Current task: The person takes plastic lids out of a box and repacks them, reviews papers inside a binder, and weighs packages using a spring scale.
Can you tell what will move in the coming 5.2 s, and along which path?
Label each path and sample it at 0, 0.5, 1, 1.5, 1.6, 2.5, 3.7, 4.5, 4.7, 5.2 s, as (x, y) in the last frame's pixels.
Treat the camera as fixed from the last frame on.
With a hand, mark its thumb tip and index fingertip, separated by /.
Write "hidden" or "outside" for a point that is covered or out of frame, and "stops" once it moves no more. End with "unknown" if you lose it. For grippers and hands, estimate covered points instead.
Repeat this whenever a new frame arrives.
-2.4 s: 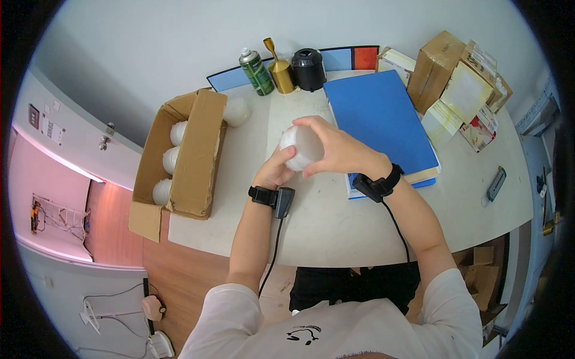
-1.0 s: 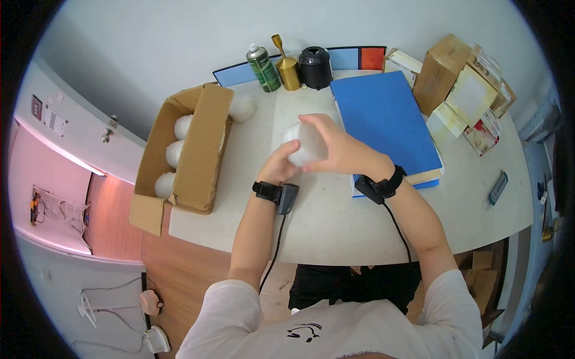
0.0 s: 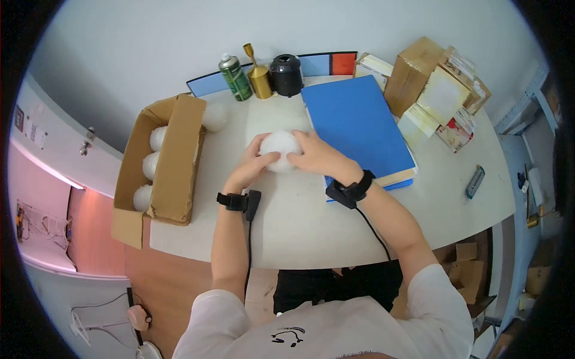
stack of translucent plastic lids: (280, 151) (274, 157) (277, 154) (277, 154) (277, 154) (282, 161) (257, 202) (143, 180) stops
small stack of translucent plastic lids: (215, 117) (215, 117) (216, 114) (245, 156) (246, 156) (292, 147) (240, 219) hidden hidden hidden
left hand: (278, 152)/(274, 135) (256, 142)/(244, 133) (234, 129)/(225, 111) (252, 172)/(233, 138) (252, 171)/(230, 138) (289, 166)/(270, 123) (245, 206)/(237, 179) (149, 178)/(142, 156) (147, 161)/(135, 141) (352, 181)/(325, 145)
right hand: (288, 156)/(290, 139) (288, 179)/(280, 152) (298, 163)/(297, 137) (307, 154)/(308, 128) (309, 153)/(311, 127) (300, 161)/(300, 133) (270, 190)/(266, 171) (440, 154)/(444, 104) (468, 123)/(464, 90) (399, 167)/(409, 157)

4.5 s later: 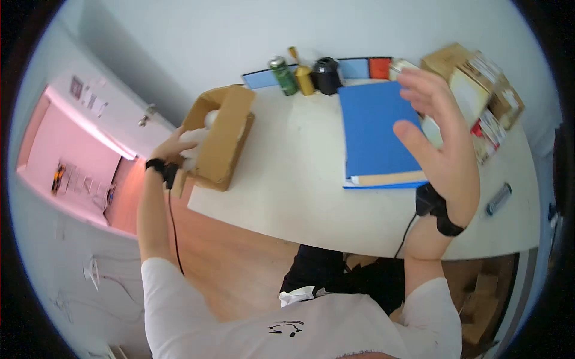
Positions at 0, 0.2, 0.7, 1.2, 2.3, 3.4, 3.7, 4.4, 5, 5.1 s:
blue binder: (381, 130) (381, 130) (382, 130) (381, 142) (326, 185) (325, 188) (327, 187) (315, 217) (320, 219) (321, 219)
sheaf of papers with tan top sheet: hidden hidden (384, 178) (378, 196) (373, 198) (373, 198) (374, 198) (366, 224) (372, 224) (373, 224)
left hand: (198, 143)/(195, 128) (199, 132)/(192, 116) (367, 171)/(348, 137) (361, 182)/(338, 156) (290, 224)/(307, 242) (331, 194)/(329, 163) (331, 195)/(331, 164) (318, 231)/(315, 197) (316, 230)/(319, 189) (317, 230)/(319, 188)
right hand: (397, 125)/(404, 83) (438, 102)/(442, 75) (416, 166)/(429, 159) (404, 194)/(421, 188) (408, 237)/(418, 222) (398, 242)/(414, 223) (399, 242)/(414, 223) (397, 267)/(409, 250) (391, 269)/(414, 253) (392, 269)/(414, 253)

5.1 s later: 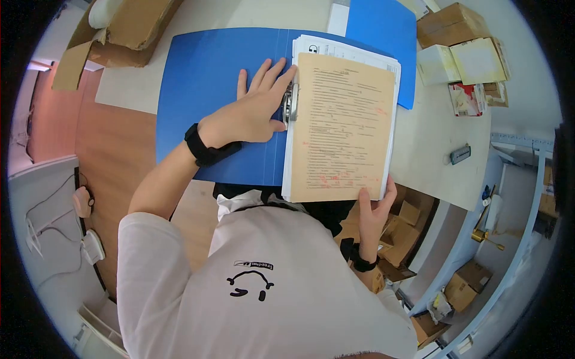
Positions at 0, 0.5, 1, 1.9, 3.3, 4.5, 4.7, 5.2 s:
blue binder: (277, 109) (285, 111) (293, 114) (300, 116) (323, 117) (353, 109) stops
sheaf of papers with tan top sheet: (344, 127) (343, 129) (342, 128) (342, 130) (334, 130) (346, 140) (353, 145) (354, 143)
left hand: (277, 124)/(294, 67) (278, 126)/(293, 67) (277, 126)/(294, 67) (280, 131)/(295, 68) (279, 60)/(274, 64) (305, 172)/(282, 125) (312, 172)/(295, 129) (304, 164)/(294, 123)
right hand: (363, 189)/(386, 175) (364, 188)/(387, 175) (364, 188)/(386, 174) (364, 188)/(387, 174) (371, 190)/(377, 183) (363, 196)/(365, 185) (371, 199)/(372, 189) (373, 199)/(372, 190)

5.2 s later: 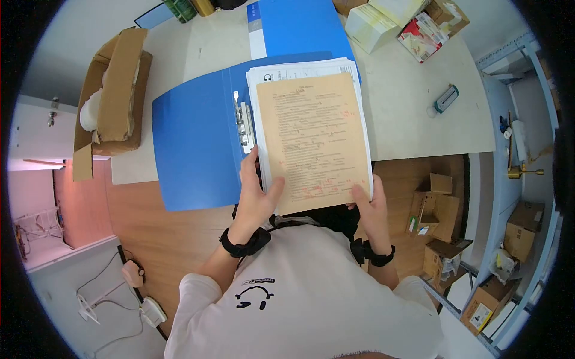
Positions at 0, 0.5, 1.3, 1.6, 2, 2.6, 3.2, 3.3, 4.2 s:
sheaf of papers with tan top sheet: (313, 141) (302, 130) (294, 123) (292, 123) (292, 124) (297, 124) (287, 100) (279, 88) (267, 77)
left hand: (277, 178)/(254, 148) (266, 167)/(244, 139) (258, 158)/(237, 134) (256, 158)/(236, 133) (257, 156)/(235, 133) (252, 148)/(235, 130) (219, 103)/(229, 94) (214, 86)/(232, 76) (230, 73)/(230, 58)
right hand: (356, 185)/(356, 176) (346, 176)/(346, 168) (337, 168)/(341, 158) (336, 168)/(341, 158) (335, 168)/(340, 160) (345, 166)/(345, 158) (350, 144)/(345, 134) (345, 132)/(340, 123) (301, 58)/(311, 48)

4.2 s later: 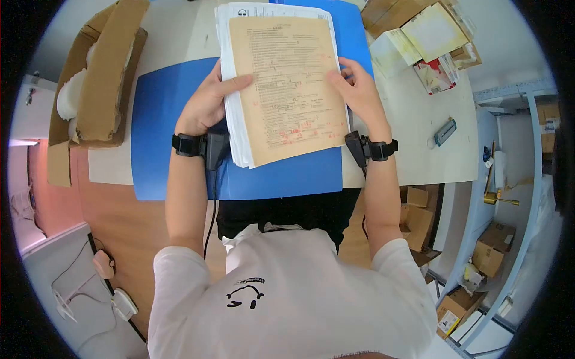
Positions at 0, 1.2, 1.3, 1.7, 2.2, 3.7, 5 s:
sheaf of papers with tan top sheet: (287, 87) (289, 92) (290, 93) (291, 93) (288, 92) (307, 94) (313, 99)
right hand: (328, 73)/(336, 63) (335, 97)/(345, 82) (334, 98)/(343, 83) (349, 101)/(353, 91) (340, 104)/(347, 93) (348, 108)/(346, 105) (357, 114)/(353, 110)

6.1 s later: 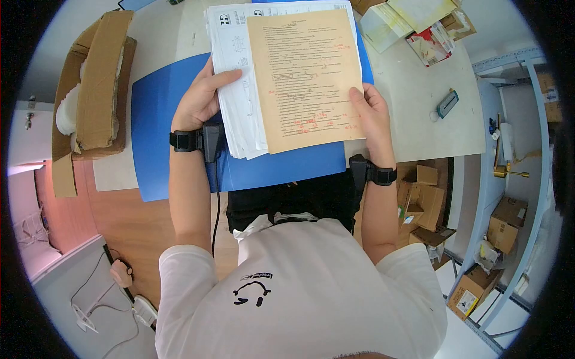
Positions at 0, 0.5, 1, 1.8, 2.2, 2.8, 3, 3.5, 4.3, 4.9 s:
sheaf of papers with tan top sheet: (305, 79) (306, 77) (291, 69) (307, 71) (308, 73) stops
stack of white printed papers: (238, 85) (236, 84) (220, 75) (226, 111) stops
left hand: (240, 71)/(237, 50) (240, 71)/(237, 50) (220, 59)/(218, 40) (191, 120)/(188, 100) (186, 126)/(187, 102) stops
right hand: (353, 87)/(347, 86) (355, 86)/(347, 85) (341, 76)/(334, 76) (357, 82)/(365, 75) (355, 110)/(363, 97) (358, 98)/(361, 90) (359, 99)/(360, 91) (359, 106)/(361, 95) (358, 112)/(362, 95) (359, 117)/(362, 97)

